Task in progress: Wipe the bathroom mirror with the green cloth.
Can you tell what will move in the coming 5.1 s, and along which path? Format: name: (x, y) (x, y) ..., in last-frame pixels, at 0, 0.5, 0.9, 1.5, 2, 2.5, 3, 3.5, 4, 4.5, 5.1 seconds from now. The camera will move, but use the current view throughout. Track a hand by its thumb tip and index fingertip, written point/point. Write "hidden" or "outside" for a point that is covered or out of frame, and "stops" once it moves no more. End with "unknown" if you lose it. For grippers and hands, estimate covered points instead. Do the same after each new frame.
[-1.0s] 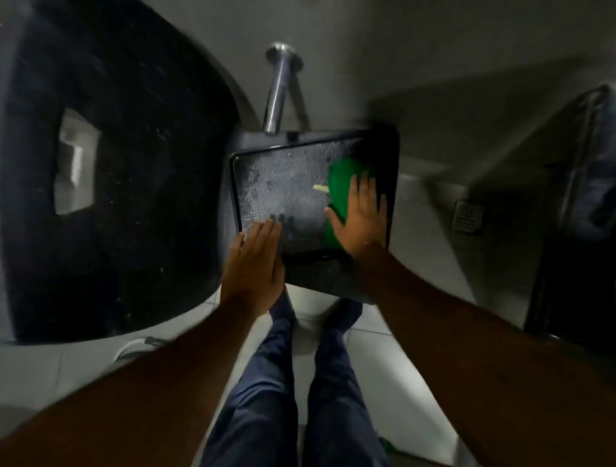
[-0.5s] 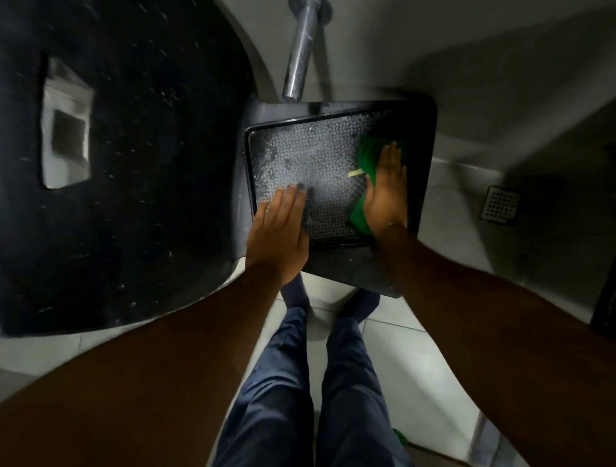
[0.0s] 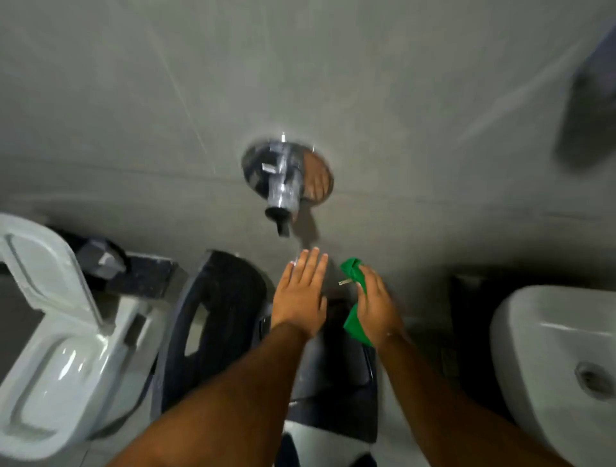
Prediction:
green cloth: (356, 302) (530, 78) hidden outside outside hidden hidden hidden hidden outside hidden
left hand: (321, 292)/(322, 247) (469, 30)/outside unknown
right hand: (358, 281)/(360, 264) (578, 14)/outside unknown

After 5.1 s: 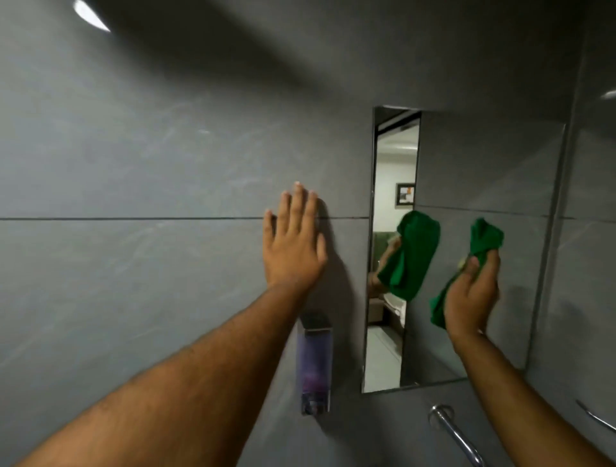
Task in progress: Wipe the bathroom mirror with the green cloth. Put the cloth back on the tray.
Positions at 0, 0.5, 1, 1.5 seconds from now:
green cloth: (468, 270) (282, 187) (222, 443) outside
left hand: (313, 231)/(300, 186) (186, 229)/(166, 172) outside/(168, 460) outside
right hand: (470, 255)/(481, 241) (278, 182)/(296, 161) (219, 436)/(232, 408) outside

